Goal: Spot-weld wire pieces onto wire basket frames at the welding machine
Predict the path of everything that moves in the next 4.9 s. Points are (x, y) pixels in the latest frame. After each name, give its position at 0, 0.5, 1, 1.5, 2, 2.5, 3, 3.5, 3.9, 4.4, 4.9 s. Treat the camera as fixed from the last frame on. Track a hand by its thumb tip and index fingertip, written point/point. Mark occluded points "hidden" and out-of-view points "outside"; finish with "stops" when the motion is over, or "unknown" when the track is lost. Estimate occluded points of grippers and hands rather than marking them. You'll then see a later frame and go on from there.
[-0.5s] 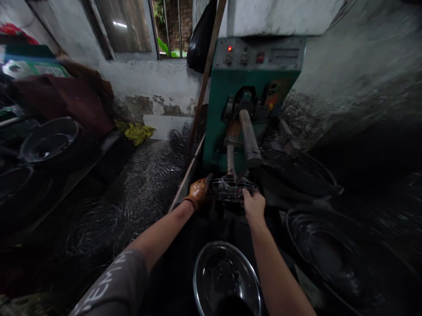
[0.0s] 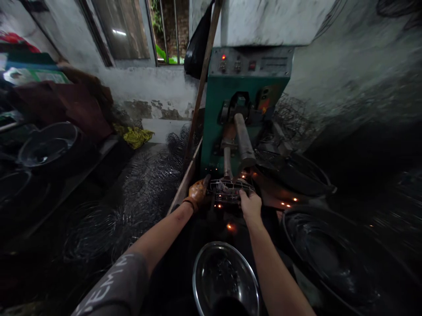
left hand: (211, 196)/(210, 176) (213, 195)/(212, 175) (212, 197)/(211, 176) (218, 197)/(215, 176) (217, 197)/(214, 176) (220, 196)/(216, 176) (215, 198)/(209, 176) (214, 196)/(211, 177) (218, 197)/(217, 176) (221, 197)/(219, 176) (228, 196)/(226, 175)
right hand: (240, 188)/(238, 191) (244, 186)/(245, 193) (245, 186)/(247, 194) (250, 188)/(252, 195) unknown

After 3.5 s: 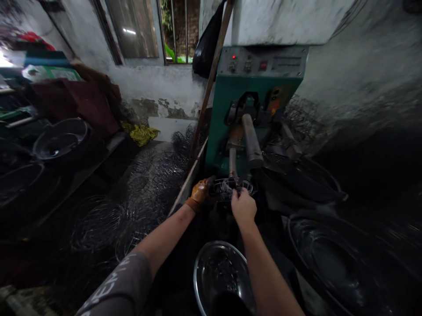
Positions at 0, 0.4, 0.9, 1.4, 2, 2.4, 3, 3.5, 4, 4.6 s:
round wire basket frame: (231, 190) (234, 190) (236, 190) (239, 191) (238, 191) (238, 190) (240, 192) (235, 190) stops
left hand: (217, 196)/(214, 177) (221, 197)/(221, 177) (224, 197)/(223, 176) (231, 197)/(230, 176) (228, 197)/(226, 177) (229, 197)/(226, 175) (228, 195)/(225, 176) (218, 196)/(215, 179) (221, 195)/(221, 176) (223, 194)/(222, 175)
right hand: (233, 191)/(235, 190) (242, 192)/(244, 192) (244, 192)/(245, 192) (251, 193)/(251, 194) (254, 195)/(253, 199) (255, 195)/(254, 199) unknown

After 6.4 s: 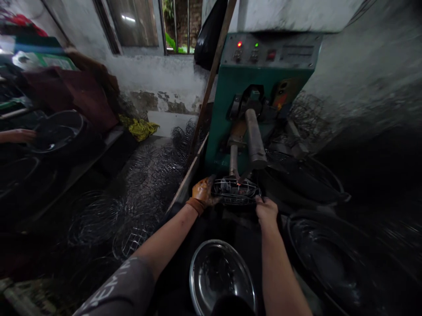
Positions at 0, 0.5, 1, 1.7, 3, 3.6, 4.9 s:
left hand: (221, 197)/(215, 175) (226, 195)/(223, 175) (219, 195)/(216, 177) (230, 194)/(229, 174) (221, 195)/(219, 176) (228, 196)/(228, 175) (220, 197)/(213, 173)

